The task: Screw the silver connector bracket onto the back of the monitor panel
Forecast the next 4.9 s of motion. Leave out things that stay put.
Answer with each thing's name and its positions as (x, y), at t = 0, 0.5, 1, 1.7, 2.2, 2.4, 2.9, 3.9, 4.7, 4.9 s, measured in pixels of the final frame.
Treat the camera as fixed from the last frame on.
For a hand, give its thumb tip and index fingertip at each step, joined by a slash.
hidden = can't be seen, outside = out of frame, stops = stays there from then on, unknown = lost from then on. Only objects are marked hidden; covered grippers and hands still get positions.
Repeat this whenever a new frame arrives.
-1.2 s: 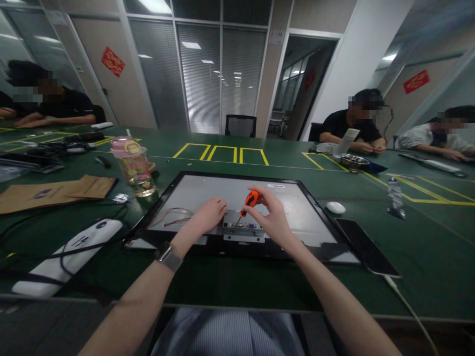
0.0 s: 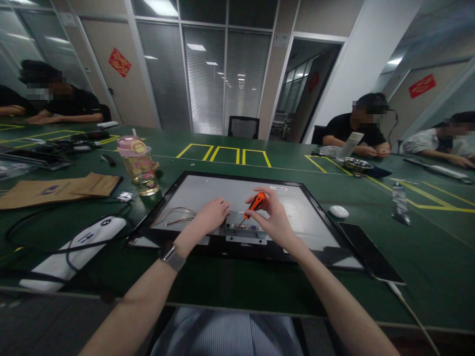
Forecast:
right hand: (247, 211)/(254, 192) (250, 210)/(250, 189) (253, 209)/(252, 188) (253, 207)/(255, 186) (252, 211)/(252, 189) (251, 214)/(248, 194) (256, 206)/(251, 192) (260, 202)/(252, 192) (251, 207)/(252, 197) (251, 208)/(249, 194)

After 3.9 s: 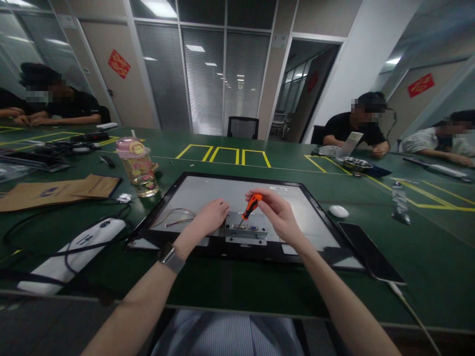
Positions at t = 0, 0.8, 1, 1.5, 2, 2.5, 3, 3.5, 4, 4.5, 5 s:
right hand: (259, 202)/(252, 193) (251, 207)/(251, 197) (251, 208)/(249, 195) (254, 209)/(249, 193) (254, 207)/(250, 192) (254, 207)/(251, 192) (254, 208)/(249, 194) (251, 211)/(247, 196) stops

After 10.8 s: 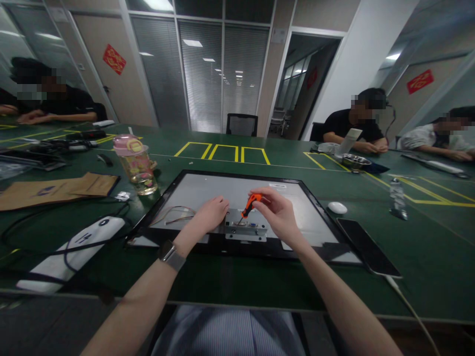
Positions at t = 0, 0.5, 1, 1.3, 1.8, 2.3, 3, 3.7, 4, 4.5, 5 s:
orange and black screwdriver: (249, 207) (247, 207) (249, 206) (248, 208) (248, 206) (248, 206) (247, 205) (250, 202) (272, 198) (274, 198) (274, 210)
right hand: (254, 203)/(250, 193) (254, 203)/(249, 193) (256, 204)/(249, 190) (253, 205)/(247, 193) (253, 203)/(248, 194) (257, 202)/(250, 188) (252, 205)/(248, 188) (259, 200)/(261, 183) (279, 185)/(281, 175) (269, 200)/(267, 194) (268, 210)/(266, 208)

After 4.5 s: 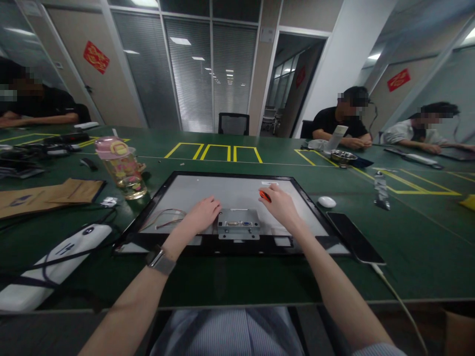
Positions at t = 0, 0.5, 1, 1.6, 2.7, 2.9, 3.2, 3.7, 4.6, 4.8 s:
orange and black screwdriver: (265, 196) (265, 207) (265, 207) (265, 207) hidden hidden hidden hidden hidden hidden
silver connector bracket: (238, 223) (238, 223) (239, 223) (237, 210) (238, 222) stops
left hand: (220, 207)/(221, 211) (223, 214)/(221, 211) (221, 230)/(223, 211) (222, 214)/(225, 200) (221, 231)/(221, 212) (221, 229)/(221, 209) (222, 230)/(222, 210) (222, 230)/(222, 209) (226, 231)/(230, 235) (226, 231)/(229, 236)
right hand: (262, 198)/(259, 193) (261, 208)/(259, 206) (258, 232)/(253, 211) (256, 215)/(254, 206) (256, 233)/(253, 212) (256, 231)/(253, 211) (257, 231)/(253, 212) (257, 231)/(254, 213) (248, 220)/(245, 222) (249, 219)/(245, 221)

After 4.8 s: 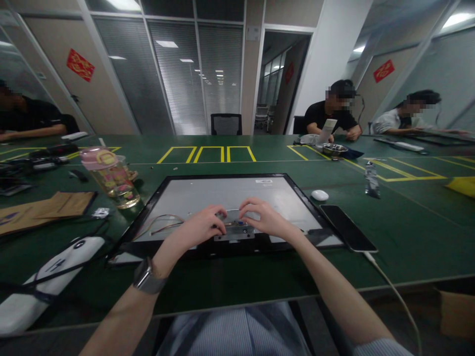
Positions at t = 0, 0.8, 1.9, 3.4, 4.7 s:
orange and black screwdriver: hidden hidden hidden (262, 209) (209, 203)
left hand: (221, 232)/(225, 237) (219, 230)/(223, 236) (223, 225)/(227, 230) (246, 239)/(247, 233) (216, 199)/(206, 185)
right hand: (243, 218)/(239, 221) (243, 220)/(239, 223) (248, 212)/(243, 215) (270, 211)/(267, 211) (244, 212)/(236, 209)

